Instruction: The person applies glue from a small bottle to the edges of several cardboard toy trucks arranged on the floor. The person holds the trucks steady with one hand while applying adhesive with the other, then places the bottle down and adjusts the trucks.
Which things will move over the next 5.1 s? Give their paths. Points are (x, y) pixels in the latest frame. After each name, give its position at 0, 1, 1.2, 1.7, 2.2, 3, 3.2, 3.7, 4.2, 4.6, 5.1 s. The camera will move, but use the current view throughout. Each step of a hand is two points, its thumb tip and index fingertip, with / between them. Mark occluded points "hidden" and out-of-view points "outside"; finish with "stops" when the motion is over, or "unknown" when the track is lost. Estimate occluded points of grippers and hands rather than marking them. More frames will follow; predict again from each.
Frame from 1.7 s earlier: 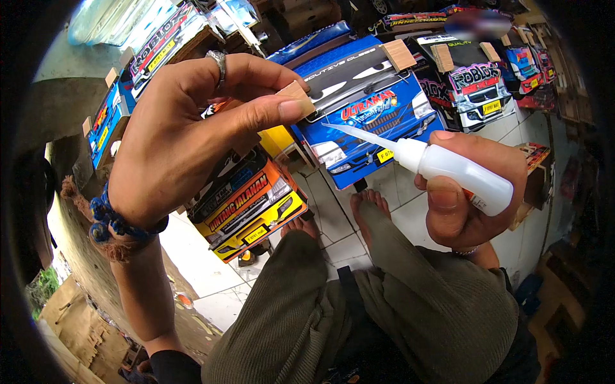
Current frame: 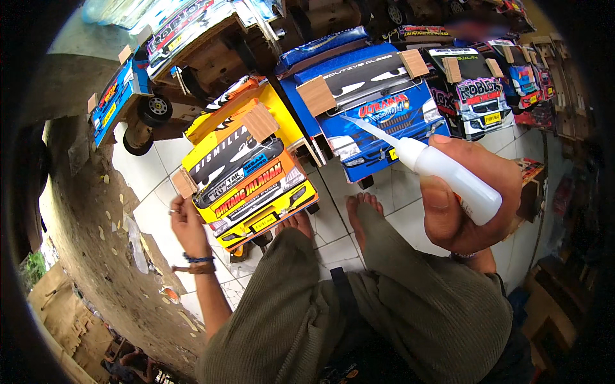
small white glue bottle: (446, 175) (460, 163) (468, 168) (435, 184) (433, 176) (497, 162) (486, 162) (493, 153) (506, 148) (503, 140) (509, 143)
left hand: (189, 200)/(188, 193) (304, 208)/(300, 228) (303, 206)/(301, 228) (297, 209)/(298, 227) (294, 207)/(291, 226) (302, 205)/(298, 230) (303, 204)/(297, 229) (300, 204)/(296, 230) stops
right hand: (413, 191)/(451, 131) (424, 178)/(461, 126) (423, 189)/(456, 128) (395, 203)/(423, 140) (396, 188)/(406, 129) (487, 175)/(508, 131) (465, 171)/(497, 130) (473, 161)/(500, 122) (489, 156)/(513, 122) (488, 147)/(509, 114) (495, 148)/(516, 120)

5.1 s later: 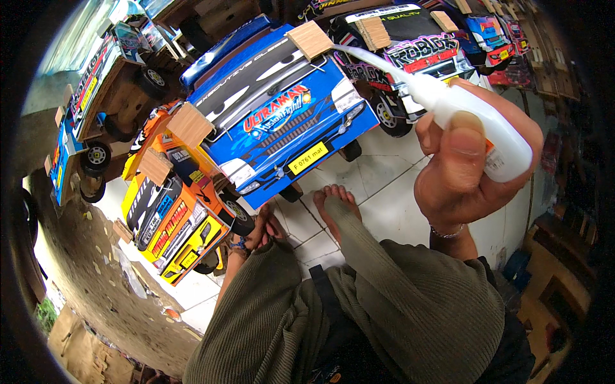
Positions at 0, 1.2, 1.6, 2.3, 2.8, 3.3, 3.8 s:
small white glue bottle: (473, 117) (506, 124) (503, 124) (497, 116) stops
left hand: (265, 204)/(271, 233) (237, 380)/(261, 360) (368, 3)/(338, 5) (385, 27)/(358, 27) (378, 10)/(351, 9) outside (332, 336)/(306, 307)
right hand: (452, 129)/(482, 84) (490, 120)/(498, 89) (480, 115)/(491, 97) (481, 108)/(481, 85) (477, 101)/(479, 80) (475, 101)/(477, 81) (478, 106)/(478, 83)

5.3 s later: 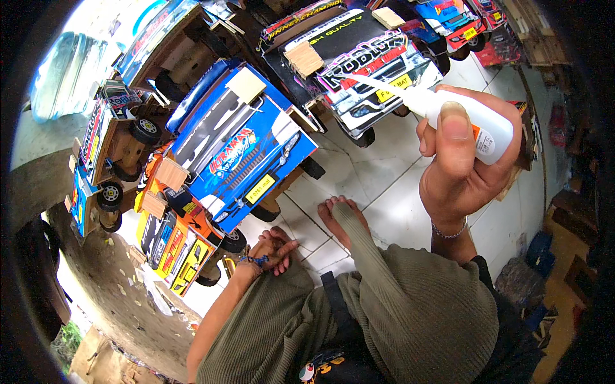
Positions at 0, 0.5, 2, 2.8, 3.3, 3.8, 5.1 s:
small white glue bottle: (469, 117) (464, 112) (493, 87) (506, 79) (505, 70) (505, 69) (504, 64)
right hand: (434, 113)/(454, 92) (439, 110)/(445, 83) (474, 73)/(474, 63) (486, 59)/(487, 60) (487, 52)/(487, 50) (487, 52)/(484, 50) (491, 49)/(487, 48)

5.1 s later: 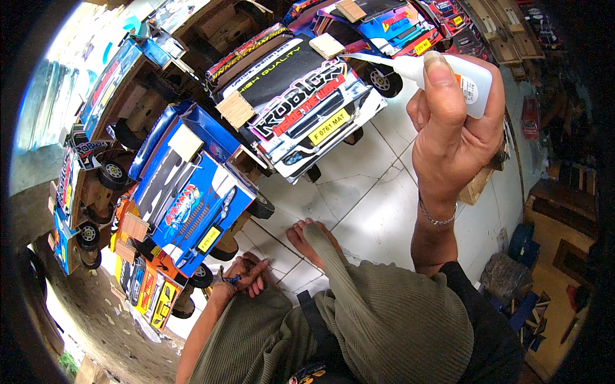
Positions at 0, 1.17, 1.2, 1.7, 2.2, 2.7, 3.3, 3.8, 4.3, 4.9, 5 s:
small white glue bottle: (457, 79) (474, 45) (474, 44) (464, 35) (464, 34) (464, 33) (476, 41) (474, 42) (474, 46) (477, 31) (479, 30)
left hand: (267, 263)/(260, 281) (266, 261)/(259, 283) (266, 261)/(259, 282) (266, 262)/(258, 281) (267, 262)/(258, 281) (266, 262)/(260, 283) outside/(289, 365) (321, 371)/(321, 334) (261, 292)/(257, 282) (254, 265)/(263, 273) (253, 263)/(263, 273)
right hand: (440, 65)/(437, 63) (457, 27)/(454, 32) (458, 26)/(453, 30) (449, 19)/(441, 25) (447, 18)/(441, 23) (447, 16)/(442, 26) (462, 28)/(462, 32) (490, 51)/(459, 25) (480, 45)/(462, 29) (470, 23)/(456, 17) (470, 22)/(459, 17)

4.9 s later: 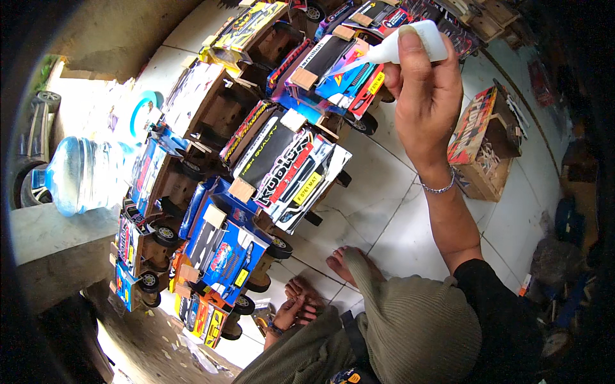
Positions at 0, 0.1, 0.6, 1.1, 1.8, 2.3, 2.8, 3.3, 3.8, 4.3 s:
small white glue bottle: (417, 43) (418, 41) (402, 38) (401, 34) (400, 31) (407, 22) (412, 12) (409, 2) outside outside
right hand: (405, 41)/(396, 37) (404, 39)/(397, 36) (385, 37)/(384, 36) (386, 36)/(387, 26) (383, 30)/(386, 18) (394, 20)/(392, 14) (395, 8)/(395, 7) outside outside outside

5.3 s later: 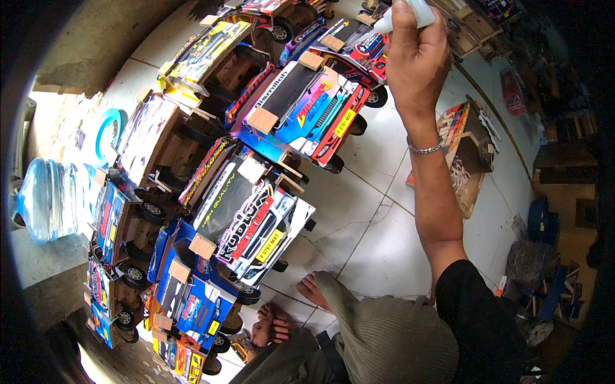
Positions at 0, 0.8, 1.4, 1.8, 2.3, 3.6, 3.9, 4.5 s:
small white glue bottle: (411, 14) (414, 15) (419, 16) (417, 11) (426, 1) outside outside outside
right hand: (403, 6)/(402, 5) (405, 5)/outside (412, 3)/outside outside outside outside outside outside

